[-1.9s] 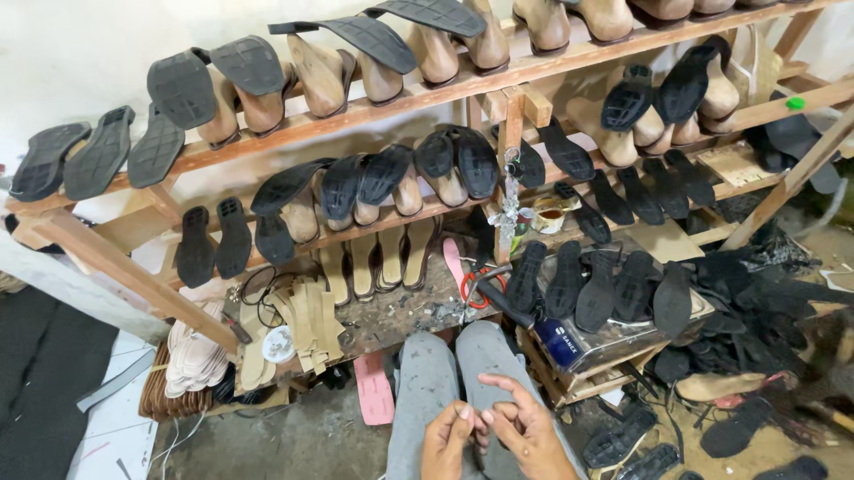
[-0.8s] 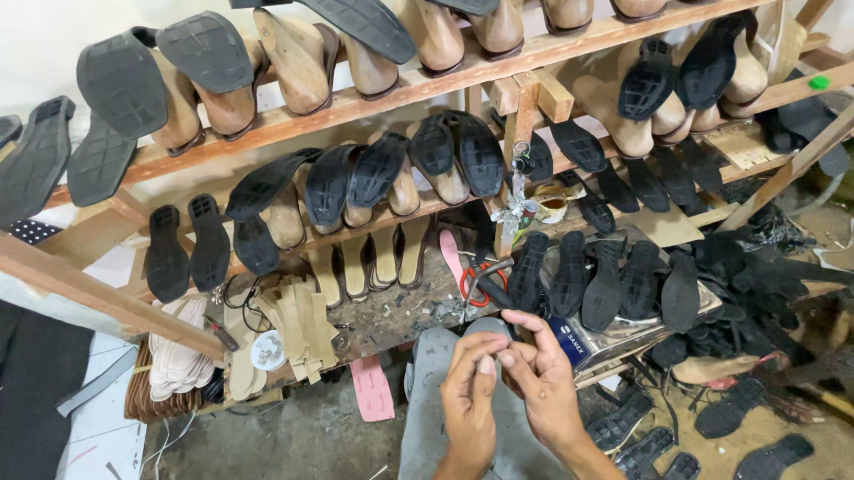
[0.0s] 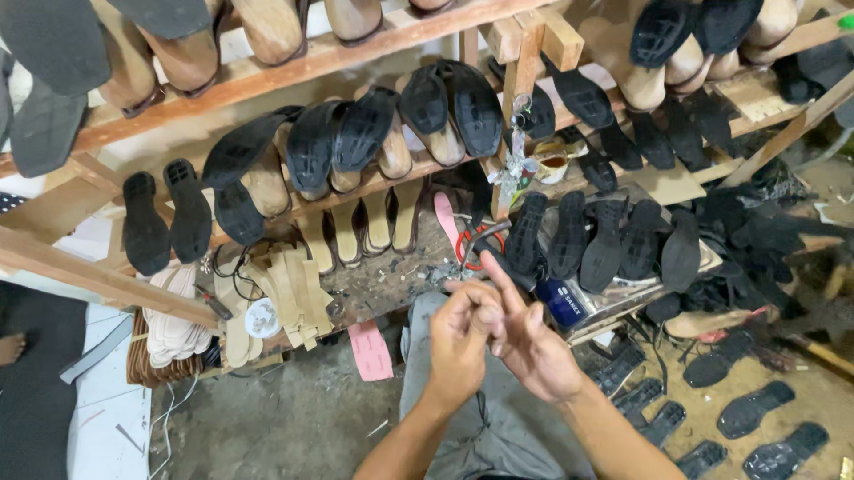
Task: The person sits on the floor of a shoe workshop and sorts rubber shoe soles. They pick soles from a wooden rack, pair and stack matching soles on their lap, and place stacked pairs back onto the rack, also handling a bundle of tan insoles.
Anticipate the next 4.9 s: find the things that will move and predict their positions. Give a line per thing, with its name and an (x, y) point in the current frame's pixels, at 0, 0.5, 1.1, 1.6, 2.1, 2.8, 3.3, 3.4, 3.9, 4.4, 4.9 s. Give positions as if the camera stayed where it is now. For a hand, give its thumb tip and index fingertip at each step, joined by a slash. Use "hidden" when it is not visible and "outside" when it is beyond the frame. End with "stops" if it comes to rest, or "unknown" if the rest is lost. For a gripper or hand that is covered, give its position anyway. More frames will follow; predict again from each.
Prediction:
left hand: (492, 306)/(495, 318) (574, 358)/(546, 288) (534, 359)/(520, 296) (493, 298)/(495, 276) (486, 299)/(481, 302) (488, 297)/(485, 296) (484, 310)/(484, 313) (476, 300)/(488, 300) (469, 297)/(465, 242) (470, 302)/(469, 250) (498, 331)/(504, 284)
right hand: (543, 302)/(482, 260) (557, 226)/(536, 194) (542, 249)/(540, 219) (496, 283)/(498, 249) (490, 293)/(482, 248) (493, 292)/(497, 235) (498, 312)/(498, 254) (508, 291)/(505, 247) (501, 386)/(496, 305) (487, 381)/(492, 308) (521, 321)/(527, 261)

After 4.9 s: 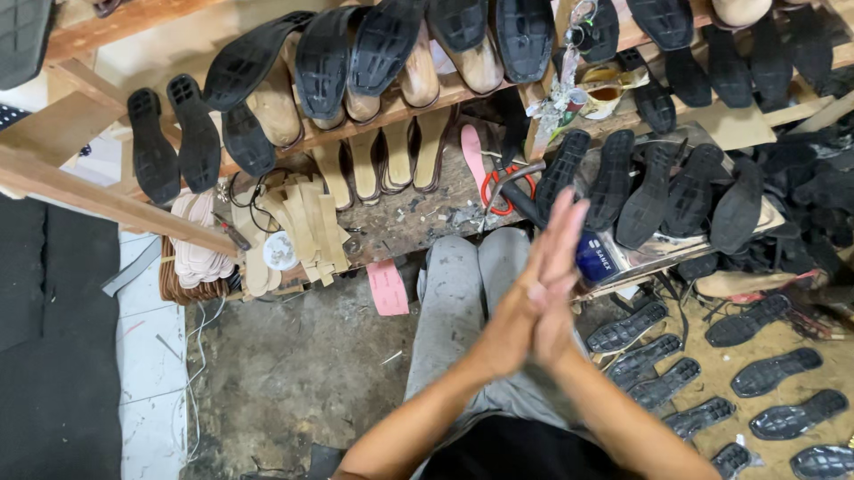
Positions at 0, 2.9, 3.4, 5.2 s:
black rubber sole with grid tread: hidden (585, 87) (503, 254) outside
black square-toed rubber sole: hidden hidden (593, 251) (550, 304)
left hand: (535, 292)/(546, 231) (537, 115)/(543, 27) (493, 264)/(496, 233) outside

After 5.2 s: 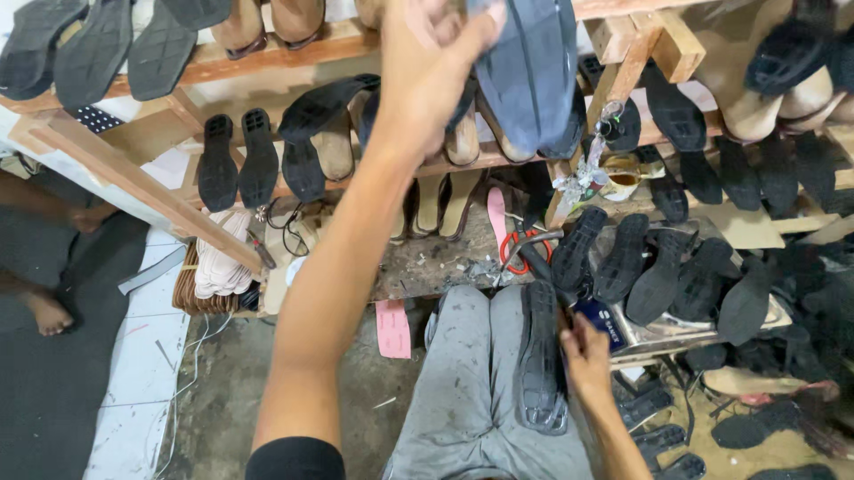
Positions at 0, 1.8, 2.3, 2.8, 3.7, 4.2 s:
black rubber sole with grid tread: (523, 47) hidden hidden (391, 182) (528, 352) (521, 340)
right hand: (565, 330)/(576, 311) (541, 347)/(563, 321) (539, 341)/(557, 317) (561, 344)/(573, 323) (531, 349)/(551, 323) (495, 386)/(529, 325)

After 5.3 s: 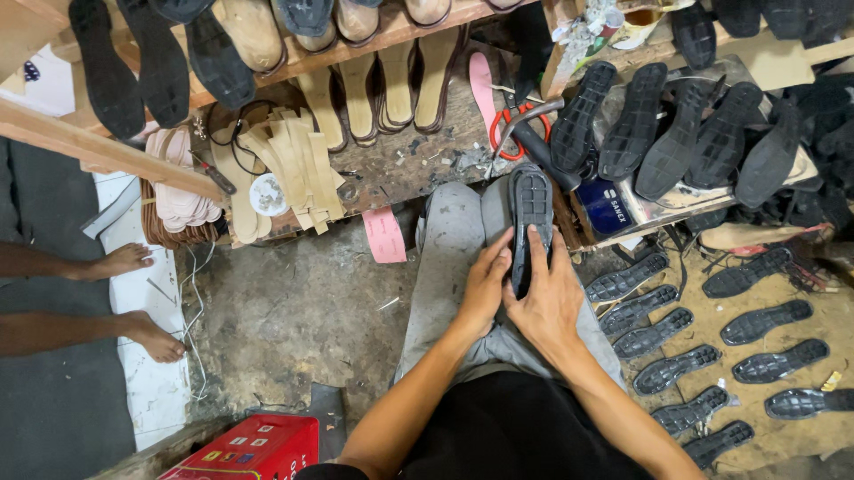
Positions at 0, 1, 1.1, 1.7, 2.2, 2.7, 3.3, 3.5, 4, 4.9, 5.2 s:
black rubber sole with grid tread: (531, 235) (527, 224) (526, 222) (531, 213) (526, 204) (482, 207) (498, 225) stops
left hand: (508, 254)/(511, 233) (515, 255)/(513, 228) (517, 257)/(513, 228) (511, 245)/(514, 225) (498, 237)/(515, 223) (457, 234)/(448, 206) (430, 166)/(398, 141) (429, 167)/(398, 138) (434, 171)/(392, 138) (433, 169)/(389, 142) (455, 214)/(452, 187)
right hand: (506, 282)/(535, 225) (509, 275)/(539, 216) (510, 270)/(537, 213) (505, 263)/(542, 202) (506, 254)/(536, 194) (477, 260)/(485, 191) (544, 203)/(531, 178) (550, 201)/(531, 178) (555, 201)/(533, 179) stops

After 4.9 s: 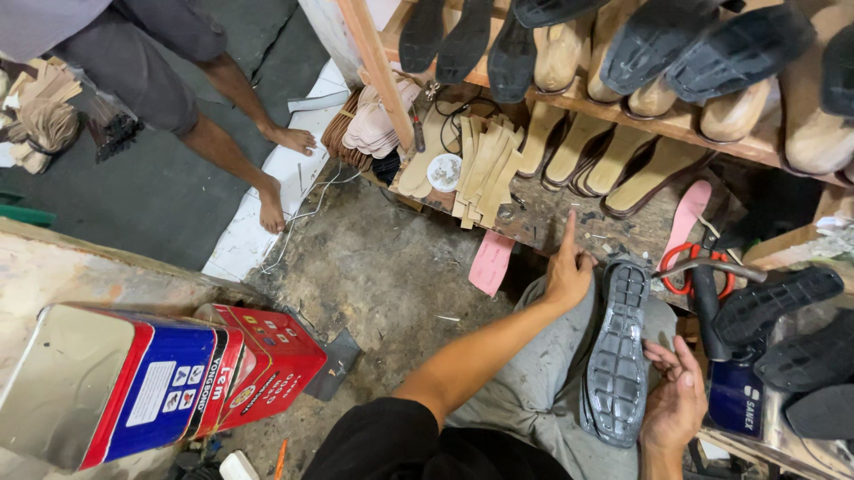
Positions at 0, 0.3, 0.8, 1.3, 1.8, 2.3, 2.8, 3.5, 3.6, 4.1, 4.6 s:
left hand: (585, 257)/(567, 211) (577, 306)/(593, 284) (578, 300)/(593, 280) stops

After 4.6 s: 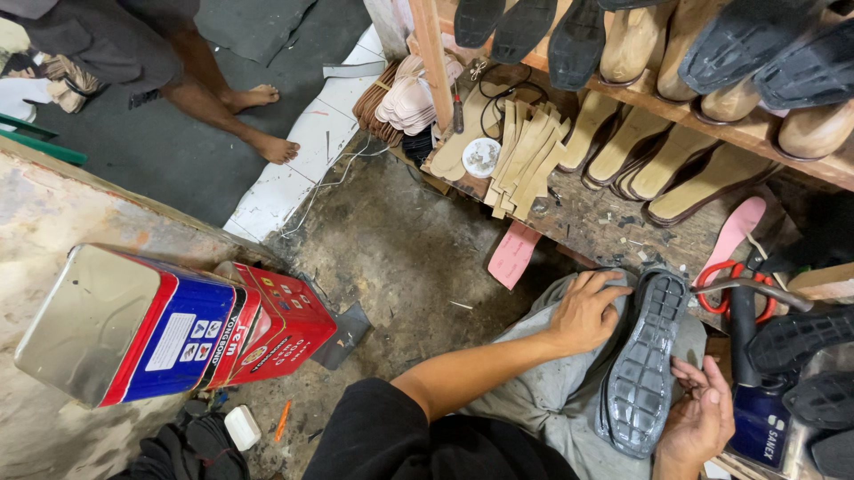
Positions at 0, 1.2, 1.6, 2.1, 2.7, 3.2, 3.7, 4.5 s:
black rubber sole with grid tread: (646, 360) (649, 359) (626, 354) (611, 357) (637, 346) (636, 340) (635, 344) (632, 362)
left hand: (609, 309)/(628, 290) (647, 309)/(637, 269) (636, 317)/(631, 265) (639, 304)/(633, 272) (657, 285)/(661, 272) (652, 275)/(661, 271) stops
right hand: (716, 390)/(706, 360) (699, 370)/(700, 352) (636, 345)/(662, 331) (630, 342)/(645, 329) (703, 325)/(696, 315) (700, 321)/(694, 316) (701, 318)/(693, 311) (706, 317)/(700, 310)

